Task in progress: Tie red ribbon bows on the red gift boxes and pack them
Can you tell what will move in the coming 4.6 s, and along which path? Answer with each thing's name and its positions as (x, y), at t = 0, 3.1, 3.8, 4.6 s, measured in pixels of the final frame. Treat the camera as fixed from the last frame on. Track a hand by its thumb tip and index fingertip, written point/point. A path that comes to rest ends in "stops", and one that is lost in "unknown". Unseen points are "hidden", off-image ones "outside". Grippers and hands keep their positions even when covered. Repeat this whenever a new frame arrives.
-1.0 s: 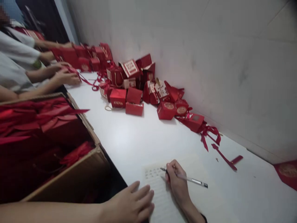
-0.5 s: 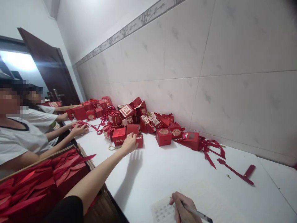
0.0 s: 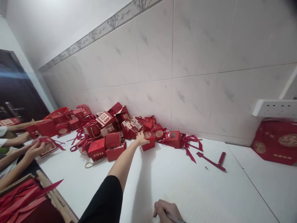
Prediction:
clear pen with black ends: (173, 217) outside (181, 215) (180, 208)
small red gift box with gold round emblem: (148, 141) outside hidden hidden
left hand: (149, 143)/(143, 131) outside outside outside
right hand: (153, 199)/(153, 218) (157, 208)/(158, 216) (158, 207)/(165, 215) (162, 208)/(174, 220)

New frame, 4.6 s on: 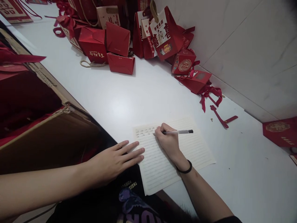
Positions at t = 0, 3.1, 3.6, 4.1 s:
right hand: (158, 127)/(165, 136) (65, 118)/(68, 115) unknown

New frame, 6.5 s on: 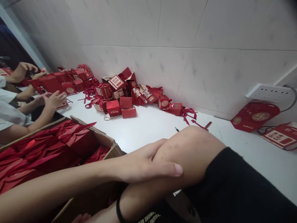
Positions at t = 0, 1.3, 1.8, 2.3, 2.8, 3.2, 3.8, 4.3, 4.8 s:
red gift box with white couple picture and gold handle: (145, 94) (145, 94) (145, 110) (145, 111) (150, 130) (147, 129) (143, 131) (144, 133) (142, 136)
left hand: (183, 171)/(181, 151) (208, 187)/(220, 161) (152, 154)/(147, 155) (147, 148)/(148, 147) (142, 121)/(143, 119) (142, 120)/(142, 121) (141, 122)/(139, 123) (141, 127)/(146, 120) (141, 129)/(146, 121)

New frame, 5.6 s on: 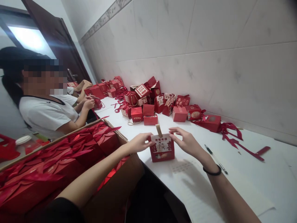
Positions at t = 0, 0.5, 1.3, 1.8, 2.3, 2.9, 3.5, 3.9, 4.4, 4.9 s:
clear pen with black ends: (216, 159) (216, 159) (216, 159) (216, 159) (216, 159) (217, 157) (201, 159) (210, 164) (211, 161) (213, 161)
red gift box with white couple picture and gold handle: (162, 147) (99, 108) (90, 129) (92, 130) (96, 125) (96, 125) (96, 125) hidden hidden hidden
left hand: (154, 143)/(156, 140) (88, 113)/(92, 112) (89, 116)/(80, 115) (92, 115)/(86, 110) (136, 130)/(134, 122) (177, 211)/(193, 199) (186, 196)/(186, 195) (187, 198)/(187, 197) (186, 202)/(188, 200) (190, 206)/(192, 199)
right hand: (172, 134)/(169, 132) (182, 131)/(181, 133) (182, 136)/(181, 140) (181, 138)/(181, 141) (196, 135)/(196, 138) (210, 153)/(216, 151) (191, 151)/(194, 152) (193, 152)/(193, 156) (190, 155)/(199, 162) (192, 157)/(201, 165)

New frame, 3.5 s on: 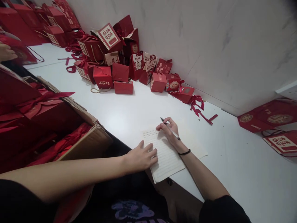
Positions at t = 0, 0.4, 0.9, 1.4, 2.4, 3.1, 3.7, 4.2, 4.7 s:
clear pen with black ends: (170, 128) (177, 131) (178, 129) (179, 129) stops
left hand: (152, 159)/(153, 158) (153, 161)/(153, 159) (152, 163)/(154, 161) (154, 166)/(157, 160) stops
right hand: (163, 122)/(165, 123) (164, 122)/(164, 126) (161, 125)/(168, 131) (162, 126)/(169, 132) stops

